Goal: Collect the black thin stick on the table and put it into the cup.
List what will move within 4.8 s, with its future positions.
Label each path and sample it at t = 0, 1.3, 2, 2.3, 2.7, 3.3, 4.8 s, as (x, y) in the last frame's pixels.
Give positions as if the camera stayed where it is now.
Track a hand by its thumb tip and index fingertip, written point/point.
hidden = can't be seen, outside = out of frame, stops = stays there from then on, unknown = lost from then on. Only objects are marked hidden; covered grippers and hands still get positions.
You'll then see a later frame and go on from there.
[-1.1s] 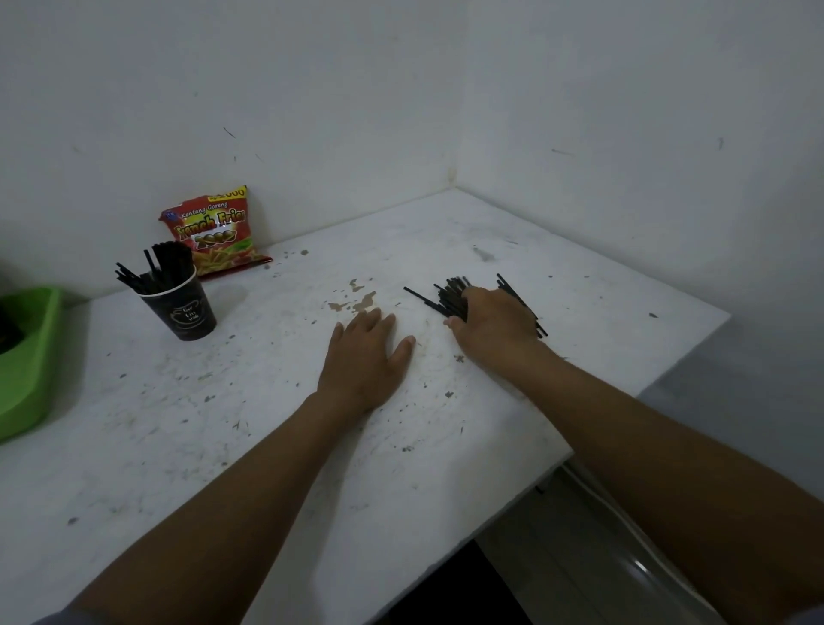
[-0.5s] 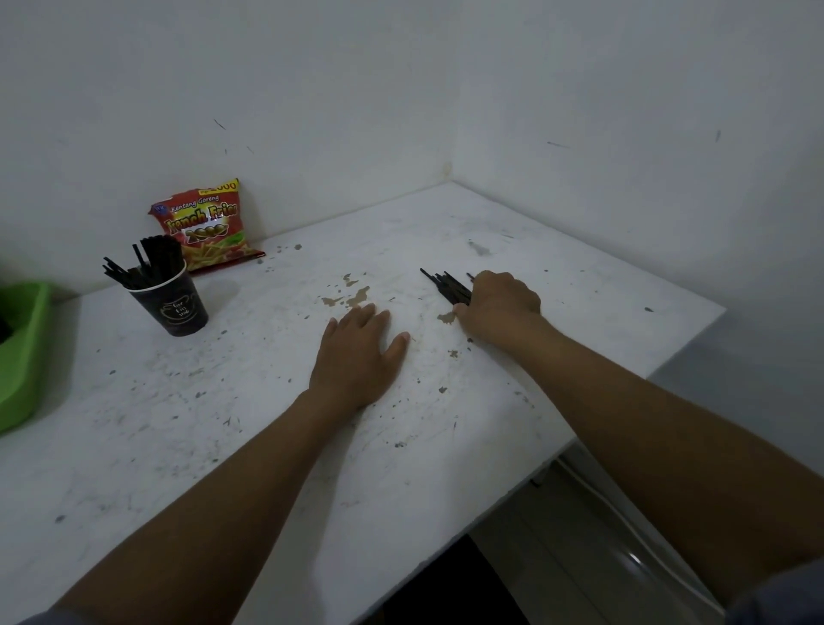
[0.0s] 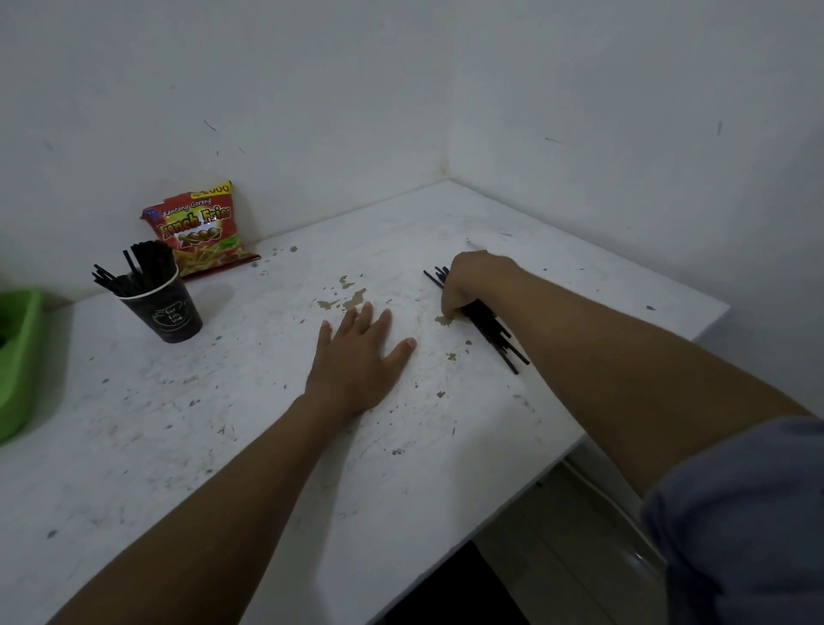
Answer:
bundle of thin black sticks: (480, 316) (458, 255) (444, 302) (425, 301) (367, 232) (346, 271) (335, 302)
single thin black stick: (496, 348) (496, 348) (491, 359) (444, 349) hidden hidden hidden
left hand: (411, 337)/(385, 304) (410, 337)/(386, 306) (408, 353)/(384, 320) (396, 352)/(384, 334) (327, 335)/(370, 352) (327, 358)/(372, 359) (318, 358)/(363, 361)
right hand: (457, 311)/(470, 296) (443, 262)/(459, 275) (462, 336)/(469, 322) (421, 312)/(439, 311) (335, 225)/(329, 244) (303, 231)/(310, 258) (283, 269)/(308, 288)

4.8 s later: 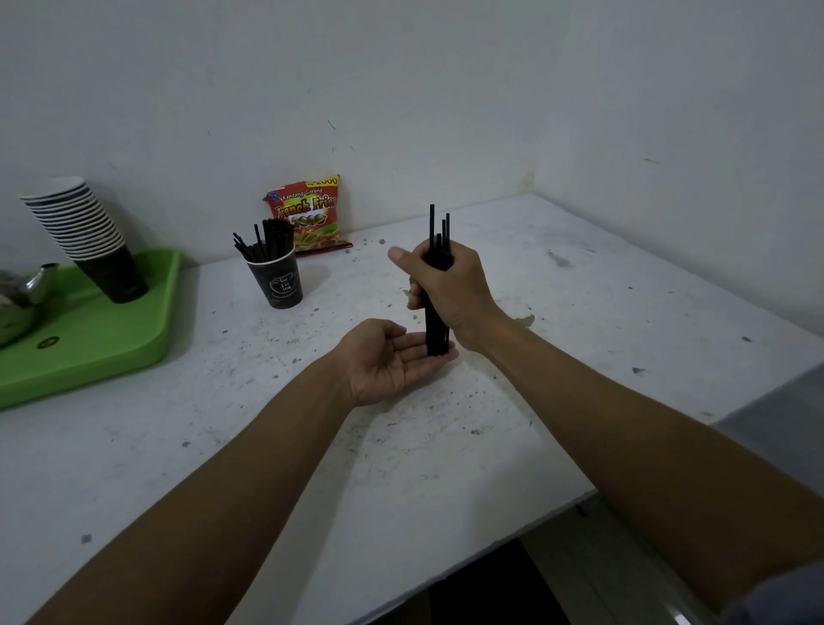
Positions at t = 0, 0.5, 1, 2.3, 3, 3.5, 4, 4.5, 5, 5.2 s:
bundle of thin black sticks: (438, 286) (435, 294) (358, 266) (267, 237) (256, 251) hidden hidden hidden hidden hidden
black paper cup with sticks: (277, 278) (277, 278) (277, 278) (274, 284) (272, 288) (275, 288) (272, 290) (269, 289) (238, 260) (225, 243)
left hand: (408, 337)/(447, 346) (406, 335)/(443, 345) (311, 314)/(337, 327) (290, 276)/(260, 257) (287, 287)/(263, 266) (254, 263)/(252, 239) (248, 245)/(251, 250) (229, 272)/(245, 264) (210, 245)/(233, 243) (193, 227)/(219, 234)
right hand: (397, 252)/(416, 271) (394, 255)/(411, 275) (333, 209)/(348, 245) (235, 208)/(245, 214) (238, 222)/(234, 220) (287, 266)/(291, 228) (271, 249)/(276, 237) (279, 279)/(297, 251) (237, 267)/(248, 238) (223, 248)/(234, 222)

